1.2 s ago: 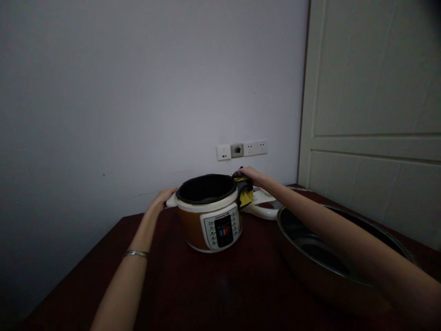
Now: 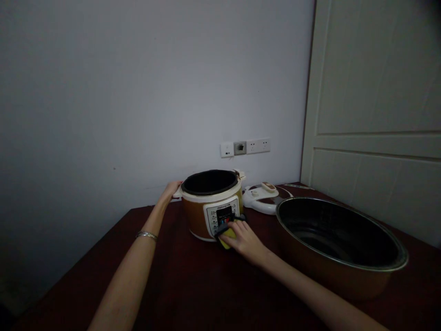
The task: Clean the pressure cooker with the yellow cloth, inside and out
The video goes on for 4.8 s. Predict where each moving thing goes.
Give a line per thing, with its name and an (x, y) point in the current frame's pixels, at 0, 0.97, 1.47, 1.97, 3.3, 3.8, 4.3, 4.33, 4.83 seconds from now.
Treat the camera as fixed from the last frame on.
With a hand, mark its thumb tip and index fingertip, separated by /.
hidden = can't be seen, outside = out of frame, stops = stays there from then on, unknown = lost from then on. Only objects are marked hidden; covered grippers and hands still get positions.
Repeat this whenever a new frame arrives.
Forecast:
yellow cloth with dark edging: (228, 234) (223, 241) (233, 236) (240, 206) (245, 219) (244, 228) (241, 230) (241, 234) (212, 213)
right hand: (229, 237)/(219, 234) (226, 240)/(217, 237) (243, 242)/(226, 233) (244, 213)/(235, 201) (245, 219)/(241, 211) (243, 227)/(240, 218) (242, 232)/(236, 221) (243, 235)/(237, 225) (211, 224)/(202, 220)

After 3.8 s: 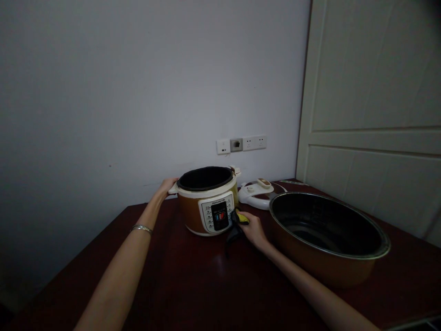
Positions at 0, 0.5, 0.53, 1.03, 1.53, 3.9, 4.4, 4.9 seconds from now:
yellow cloth with dark edging: (238, 222) (235, 224) (235, 229) (206, 208) (216, 240) hidden (244, 176) (242, 190)
left hand: (181, 179)/(183, 181) (181, 180)/(184, 180) (181, 180)/(184, 180) (181, 180)/(183, 181) (181, 180)/(182, 182) (172, 184)/(172, 189) (174, 184)/(174, 186) (176, 183)/(175, 186)
right hand: (237, 221)/(235, 213) (236, 226)/(231, 216) (237, 230)/(231, 219) (205, 219)/(196, 215) (212, 252)/(211, 252) unknown

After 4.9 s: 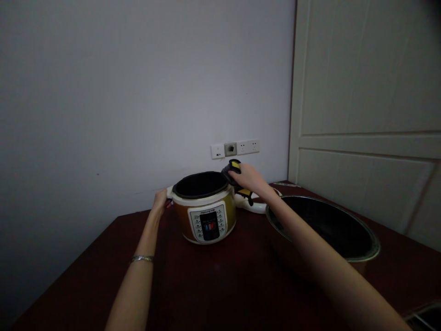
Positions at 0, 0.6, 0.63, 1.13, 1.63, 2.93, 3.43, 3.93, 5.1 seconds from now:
yellow cloth with dark edging: (239, 196) (237, 216) (237, 214) (238, 207) (237, 192) (231, 215) (199, 199) (182, 197) (189, 196)

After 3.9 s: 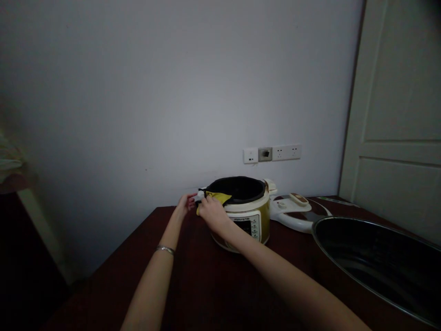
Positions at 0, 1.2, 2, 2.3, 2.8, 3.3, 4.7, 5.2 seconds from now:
yellow cloth with dark edging: (216, 199) (223, 200) (244, 209) (260, 204) (245, 234) (235, 236) (277, 220) (262, 251)
right hand: (203, 209)/(201, 208) (210, 208)/(206, 205) (252, 214)/(240, 207) (264, 208)/(253, 203) (239, 250)/(230, 245) (220, 253)/(215, 249) (278, 218)/(274, 215) (261, 247)/(257, 240)

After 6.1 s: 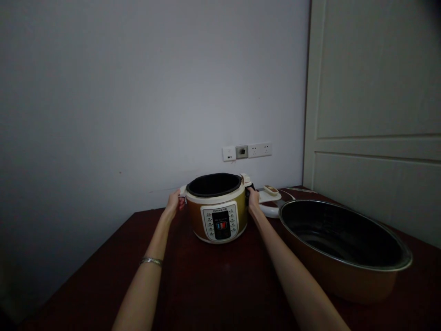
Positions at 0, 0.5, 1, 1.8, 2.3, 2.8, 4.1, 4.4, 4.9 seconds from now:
yellow cloth with dark edging: (249, 191) (249, 207) (248, 206) (241, 258) (243, 257) (246, 264) stops
white pressure cooker lid: (270, 200) (270, 200) (270, 200) (270, 200) (270, 200) (270, 200) (270, 202) (270, 198) (276, 175)
right hand: (248, 186)/(246, 189) (249, 205)/(243, 204) (244, 208)/(246, 199) (229, 295)/(226, 265) (230, 289)/(223, 263) (260, 183)/(254, 180) (266, 190)/(268, 189) (265, 187)/(268, 186) (272, 165)/(274, 163)

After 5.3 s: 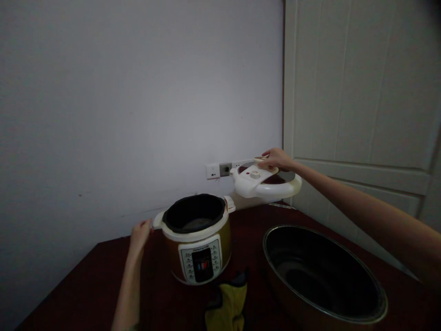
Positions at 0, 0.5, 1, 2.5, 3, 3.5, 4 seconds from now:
white pressure cooker lid: (265, 180) (244, 219) outside outside outside outside outside
left hand: (152, 219)/(153, 226) (205, 187)/(204, 176) (173, 299)/(176, 253) outside outside/(156, 322) outside/(162, 308) (157, 321)/(166, 297)
right hand: (259, 165)/(262, 158) (233, 188)/(226, 165) (167, 307)/(165, 217) (198, 270)/(195, 232) (195, 263)/(195, 228) (200, 246)/(197, 217) outside/(221, 317)

